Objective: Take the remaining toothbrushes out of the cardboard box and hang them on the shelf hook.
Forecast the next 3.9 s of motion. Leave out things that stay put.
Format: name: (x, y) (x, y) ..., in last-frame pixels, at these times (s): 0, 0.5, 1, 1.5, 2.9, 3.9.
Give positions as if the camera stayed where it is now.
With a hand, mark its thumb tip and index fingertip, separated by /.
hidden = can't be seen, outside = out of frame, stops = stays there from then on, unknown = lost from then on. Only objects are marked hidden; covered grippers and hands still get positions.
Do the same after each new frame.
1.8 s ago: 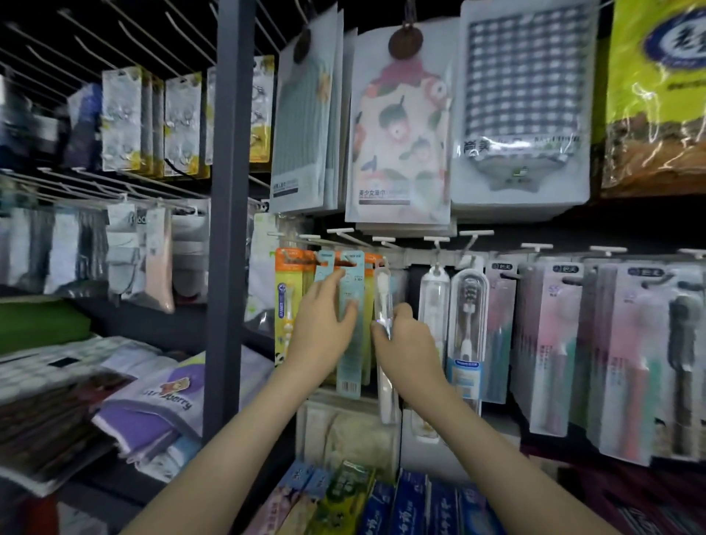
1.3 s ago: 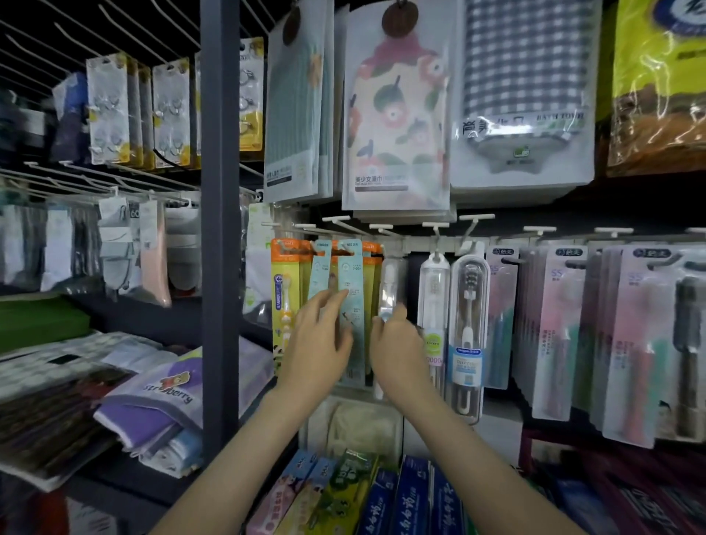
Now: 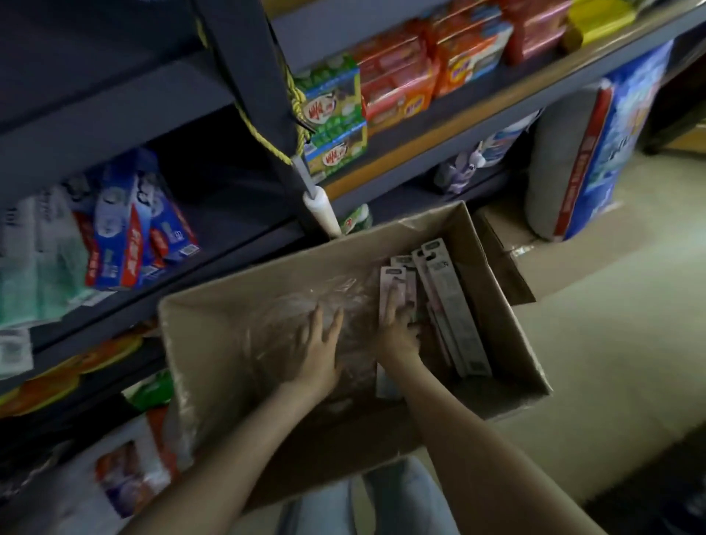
pink carded pack with green toothbrush: (389, 325) (385, 331) (356, 334) (326, 346) hidden hidden
pink and teal carded toothbrush pack: (409, 300) (409, 300) (395, 320) (401, 322) hidden hidden
left hand: (334, 356)/(338, 304) (368, 353)/(366, 309) (366, 343)/(359, 322) (335, 363)/(312, 335) unknown
right hand: (373, 328)/(400, 288) (377, 328)/(393, 279) (371, 308)/(379, 295) (385, 313)/(417, 293) unknown

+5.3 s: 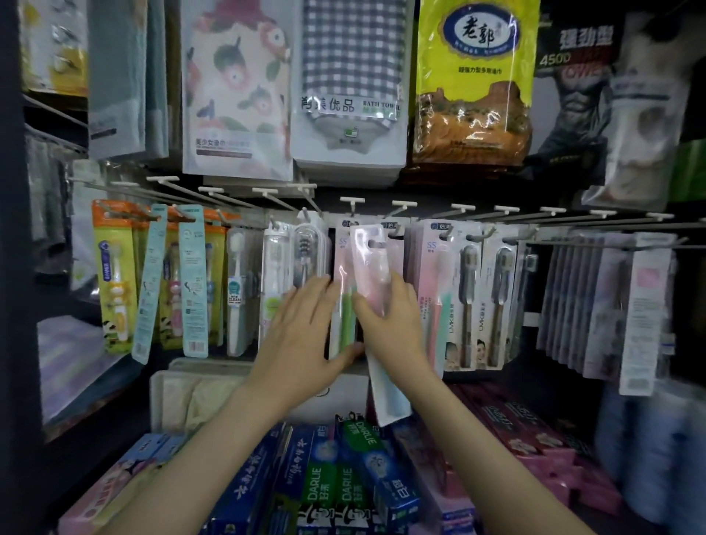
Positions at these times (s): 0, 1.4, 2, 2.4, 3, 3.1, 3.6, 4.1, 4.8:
pink and teal carded toothbrush pack: (379, 320) (358, 298) (344, 283) (348, 289) stops
left hand: (361, 337)/(336, 276) (307, 313)/(303, 256) (314, 318)/(304, 263) (483, 482)/(475, 435) outside outside outside outside outside
right hand: (354, 291)/(381, 264) (342, 275)/(368, 247) (332, 285)/(364, 252) (483, 489)/(490, 440) outside outside outside outside outside

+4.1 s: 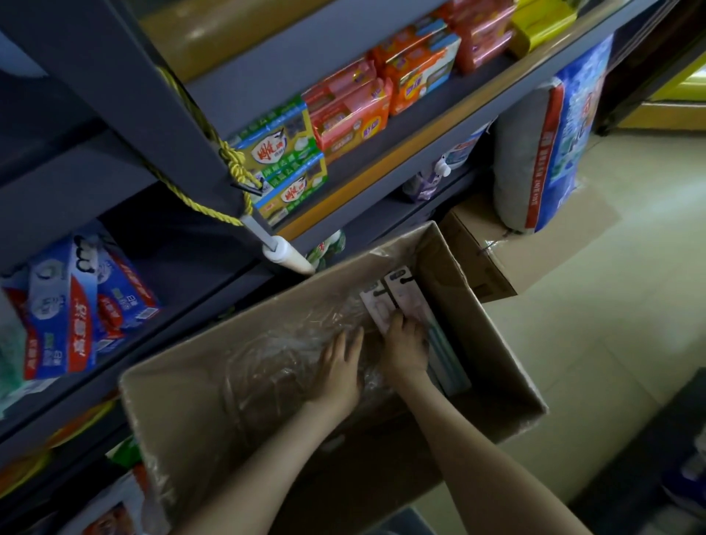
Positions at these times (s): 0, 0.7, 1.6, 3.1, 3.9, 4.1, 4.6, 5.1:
pink carded pack with purple toothbrush: (388, 325) (385, 354) (313, 369) hidden hidden hidden hidden hidden
pink toothbrush pack with white printed back: (428, 331) (427, 325) (395, 346) hidden hidden hidden hidden hidden
left hand: (352, 369)/(357, 321) (387, 345)/(396, 341) (331, 379)/(306, 342) unknown
right hand: (384, 341)/(401, 308) (392, 330)/(392, 330) (380, 340)/(390, 305) unknown

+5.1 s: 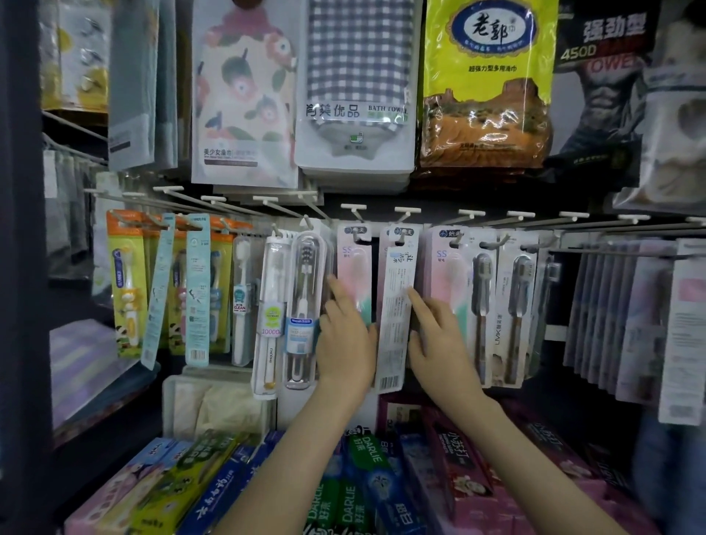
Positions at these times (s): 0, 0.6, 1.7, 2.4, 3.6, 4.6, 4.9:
pink carded pack with purple toothbrush: (354, 296) hidden hidden hidden (331, 301) stops
pink toothbrush in slim clear case: hidden hidden outside outside (229, 475) (222, 302) (224, 304)
left hand: (375, 315)/(328, 272) outside/(633, 525) outside outside (169, 423)/(188, 403) (99, 285)/(86, 238) (98, 284)/(88, 243)
right hand: (413, 330)/(410, 283) outside outside outside (218, 439)/(236, 384) (244, 244)/(233, 252) (235, 245)/(241, 253)

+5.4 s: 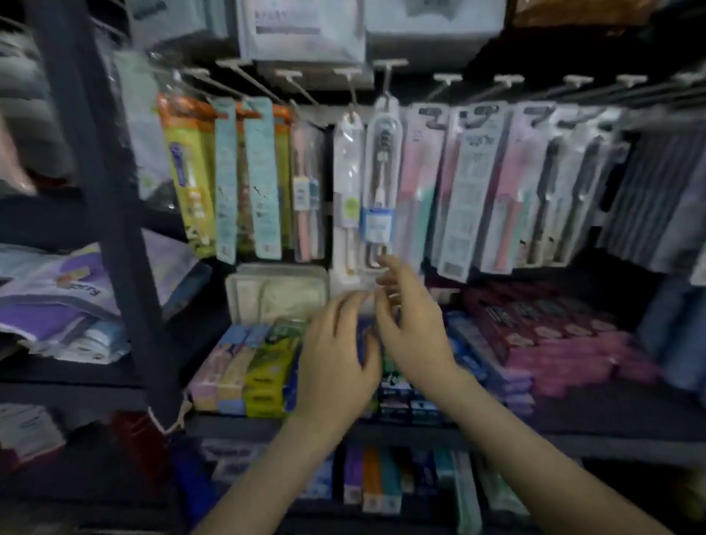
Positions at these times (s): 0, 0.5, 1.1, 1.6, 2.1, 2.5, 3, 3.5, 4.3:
teal toothbrush in slim clear case: hidden hidden outside outside (624, 523) (379, 261) (311, 204) (304, 201) (321, 207)
left hand: (372, 324)/(366, 292) outside outside outside outside/(608, 533) (391, 316)/(362, 300) (206, 193)/(173, 158) (218, 238)/(204, 197) (530, 286)/(525, 239)
right hand: (377, 291)/(373, 257) outside outside outside (603, 492)/(611, 464) (371, 248)/(378, 203) (296, 140)/(296, 131) (310, 141)/(310, 145) (534, 261)/(525, 233)

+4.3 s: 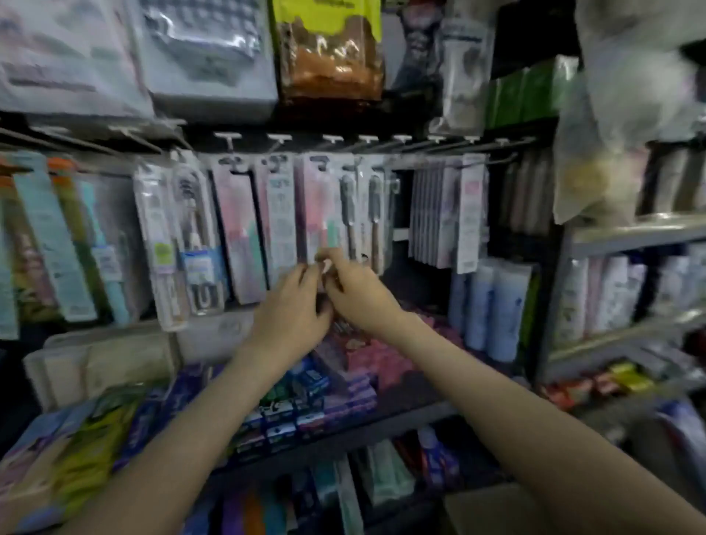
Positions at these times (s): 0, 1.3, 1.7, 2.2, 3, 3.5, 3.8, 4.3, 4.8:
lilac toothbrush pack with pink square on back: (470, 215) (470, 215) (466, 216) (462, 230) (467, 225) (454, 232) (454, 230) (480, 211) (474, 200)
left hand: (329, 295)/(321, 257) (448, 263)/(440, 235) (445, 228)/(437, 195) (474, 231)/(457, 207) (466, 248)/(455, 208) (450, 237)/(443, 226) (445, 241)/(442, 222) (410, 230)/(405, 217) (339, 260)/(344, 207)
right hand: (328, 274)/(319, 252) (477, 240)/(487, 213) (455, 212)/(470, 203) (466, 217)/(466, 207) (457, 211)/(461, 199) (450, 213)/(450, 197) (441, 216)/(454, 184) (460, 200)/(483, 173) (431, 218)/(464, 178)

